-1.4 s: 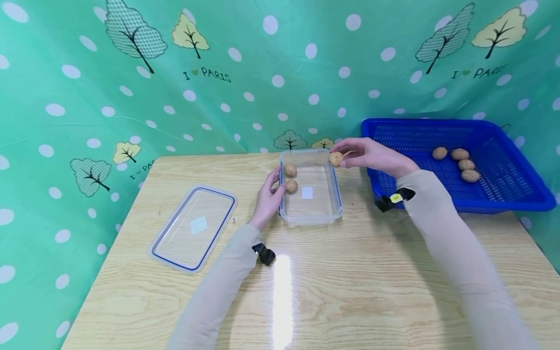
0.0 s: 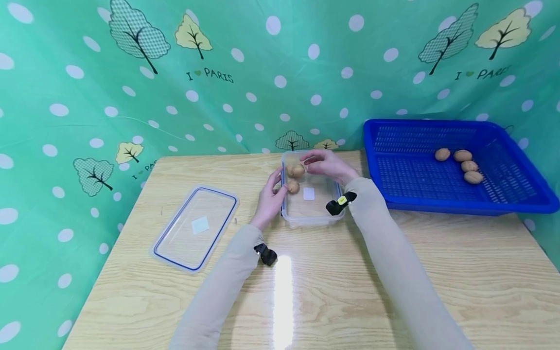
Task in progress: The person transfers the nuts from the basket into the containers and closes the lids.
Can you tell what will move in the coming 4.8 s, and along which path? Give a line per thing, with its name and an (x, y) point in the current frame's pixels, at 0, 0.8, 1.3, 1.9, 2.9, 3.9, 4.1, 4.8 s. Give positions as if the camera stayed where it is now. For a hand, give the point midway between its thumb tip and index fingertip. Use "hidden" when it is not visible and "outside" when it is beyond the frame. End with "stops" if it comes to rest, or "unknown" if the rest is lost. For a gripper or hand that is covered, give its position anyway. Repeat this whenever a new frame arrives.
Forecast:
brown walnut: (298, 170) (326, 213) stops
right hand: (301, 164) (309, 159) (319, 158) (348, 157) (409, 159) (451, 162) (458, 162) (465, 164)

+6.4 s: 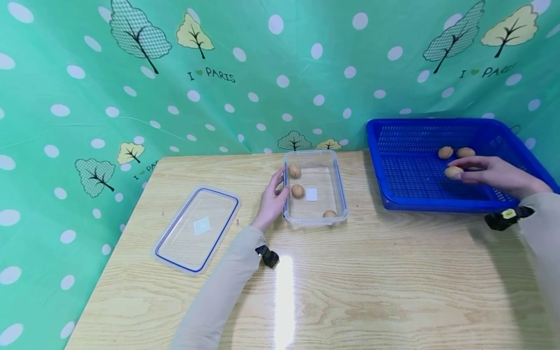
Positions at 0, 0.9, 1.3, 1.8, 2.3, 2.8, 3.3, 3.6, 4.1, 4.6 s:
brown walnut: (454, 173) (420, 171) (410, 170) (393, 171) (372, 179) (348, 195) (331, 206) (330, 207) (310, 212) (310, 212)
right hand: (453, 171) (421, 167) (409, 167) (391, 169) (368, 179) (345, 194) (328, 205) (326, 207) (334, 201) (358, 183)

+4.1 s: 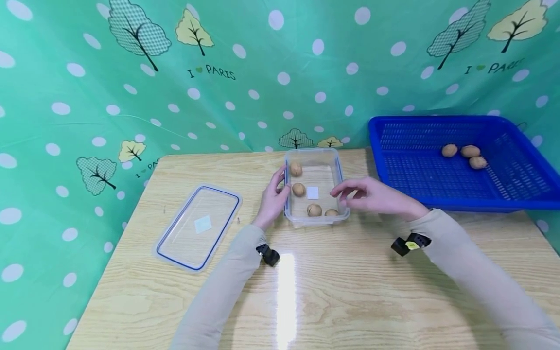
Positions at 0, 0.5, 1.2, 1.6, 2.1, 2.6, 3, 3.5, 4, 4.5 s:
brown walnut: (449, 151) (449, 151) (449, 151) (449, 151) (449, 151) (449, 151) (449, 151) (446, 150) (437, 159) (427, 163)
right hand: (335, 200) (359, 182) (401, 152) (417, 145) (435, 138) (445, 135) (456, 139) (457, 142) (438, 155) (430, 162)

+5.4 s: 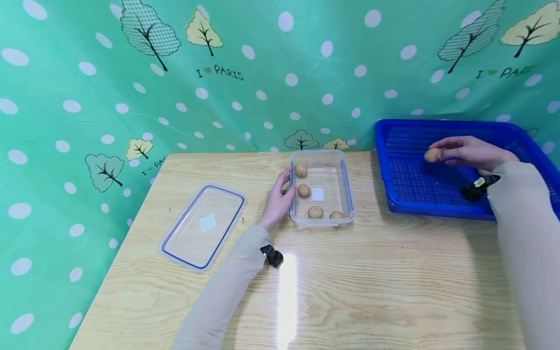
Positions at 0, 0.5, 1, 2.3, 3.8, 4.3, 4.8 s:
brown walnut: (432, 155) (426, 151) (419, 148) (381, 158) (322, 199) stops
right hand: (433, 152) (427, 148) (420, 146) (379, 156) (336, 194) (346, 184) (365, 169)

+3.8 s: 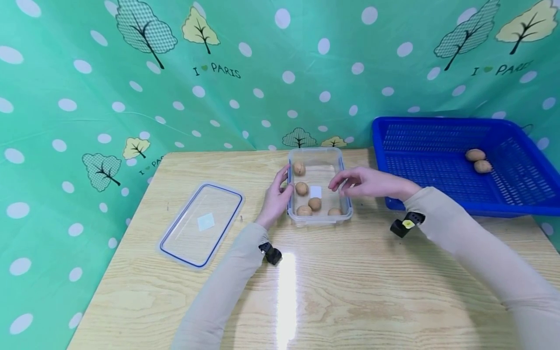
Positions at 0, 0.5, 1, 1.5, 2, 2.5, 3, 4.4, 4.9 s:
brown walnut: (482, 166) (482, 166) (482, 166) (482, 166) (482, 166) (482, 166) (482, 166) (482, 166) (466, 167)
right hand: (334, 191) (343, 181) (362, 167) (388, 151) (421, 135) (437, 132) (446, 134) unknown

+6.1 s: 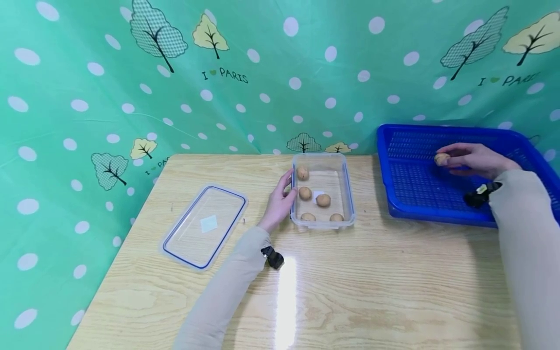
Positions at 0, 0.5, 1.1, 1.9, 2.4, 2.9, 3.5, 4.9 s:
brown walnut: (442, 159) (432, 153) (422, 148) (402, 150) (382, 157) (359, 167) (339, 185) (326, 211)
right hand: (441, 157) (431, 151) (421, 145) (401, 147) (378, 155) (354, 165) (335, 185) (366, 164)

